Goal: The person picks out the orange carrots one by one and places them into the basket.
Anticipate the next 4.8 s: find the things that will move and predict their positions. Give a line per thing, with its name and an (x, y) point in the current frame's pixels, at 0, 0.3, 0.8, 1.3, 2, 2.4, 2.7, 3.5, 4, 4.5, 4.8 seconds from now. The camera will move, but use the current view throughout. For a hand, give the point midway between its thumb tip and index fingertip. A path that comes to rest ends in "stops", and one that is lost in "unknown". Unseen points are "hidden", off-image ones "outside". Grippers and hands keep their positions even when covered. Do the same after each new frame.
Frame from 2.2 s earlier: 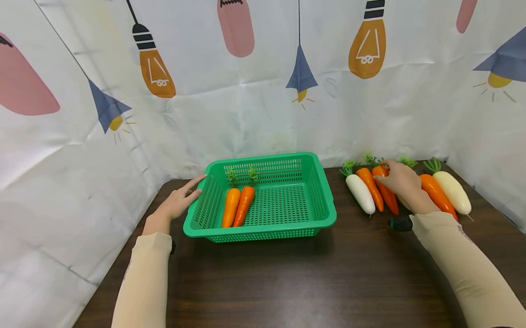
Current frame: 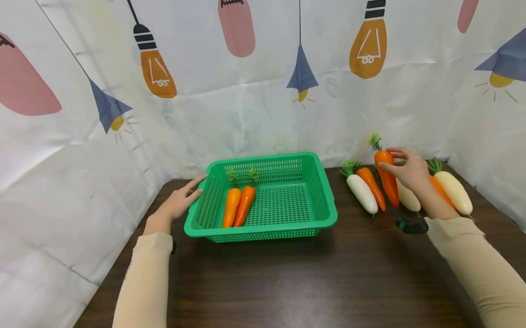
orange carrot: (387, 177) (382, 175) (374, 170) (366, 168) (348, 169) (336, 169) (328, 169) (307, 167) (296, 166) (288, 166) (282, 166)
right hand: (378, 155) (376, 152) (368, 147) (361, 144) (343, 144) (329, 144) (320, 146) (299, 143) (288, 143) (280, 145) (273, 145)

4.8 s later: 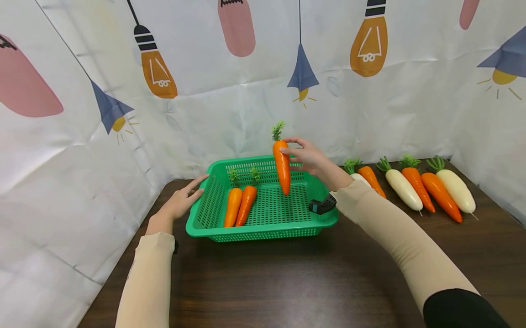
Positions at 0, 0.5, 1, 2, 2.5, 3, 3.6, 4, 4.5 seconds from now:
orange carrot: (283, 166) (274, 170) (269, 175) (263, 186) (263, 195) (263, 199) (262, 205) stops
right hand: (274, 145) (266, 150) (261, 154) (251, 170) (250, 180) (251, 186) (252, 194) stops

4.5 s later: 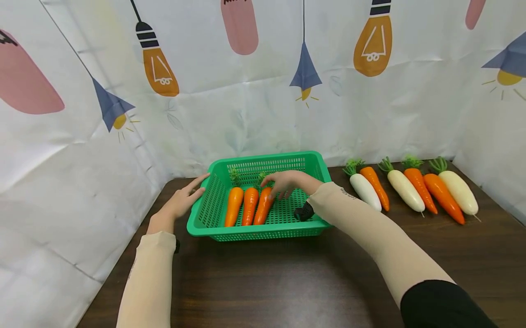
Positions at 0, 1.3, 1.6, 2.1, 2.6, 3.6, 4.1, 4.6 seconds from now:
right hand: (256, 194) (286, 169) (302, 165) (332, 163) (359, 161) (367, 174) stops

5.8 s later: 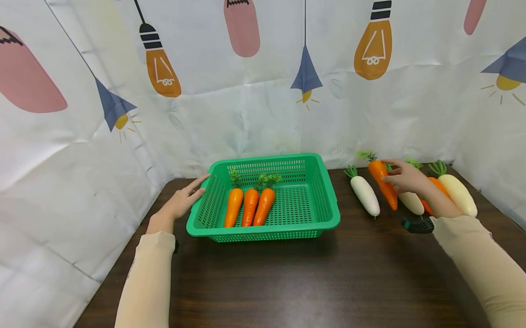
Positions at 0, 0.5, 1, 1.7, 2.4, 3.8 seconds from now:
orange carrot: (384, 183) (381, 177) (371, 172) (345, 170) (314, 174) (289, 163)
right hand: (379, 170) (376, 162) (367, 155) (343, 155) (309, 159) (287, 151)

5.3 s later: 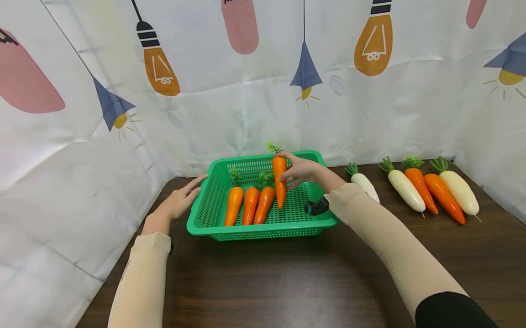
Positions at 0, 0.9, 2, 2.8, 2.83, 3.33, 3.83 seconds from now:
orange carrot: (280, 180) (280, 198) (281, 201) (290, 202) stops
right hand: (269, 167) (270, 188) (274, 188) (299, 170) (302, 170) (341, 161) (384, 159)

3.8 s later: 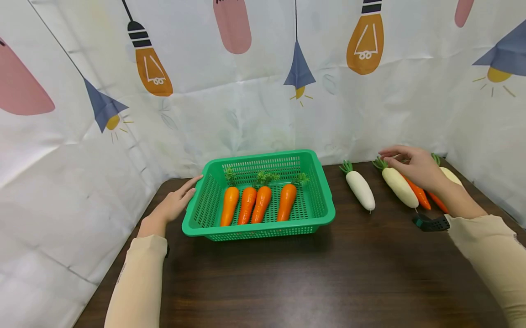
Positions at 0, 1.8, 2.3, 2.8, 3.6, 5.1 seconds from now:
orange carrot: (417, 191) hidden hidden (417, 179) (410, 168) (345, 164)

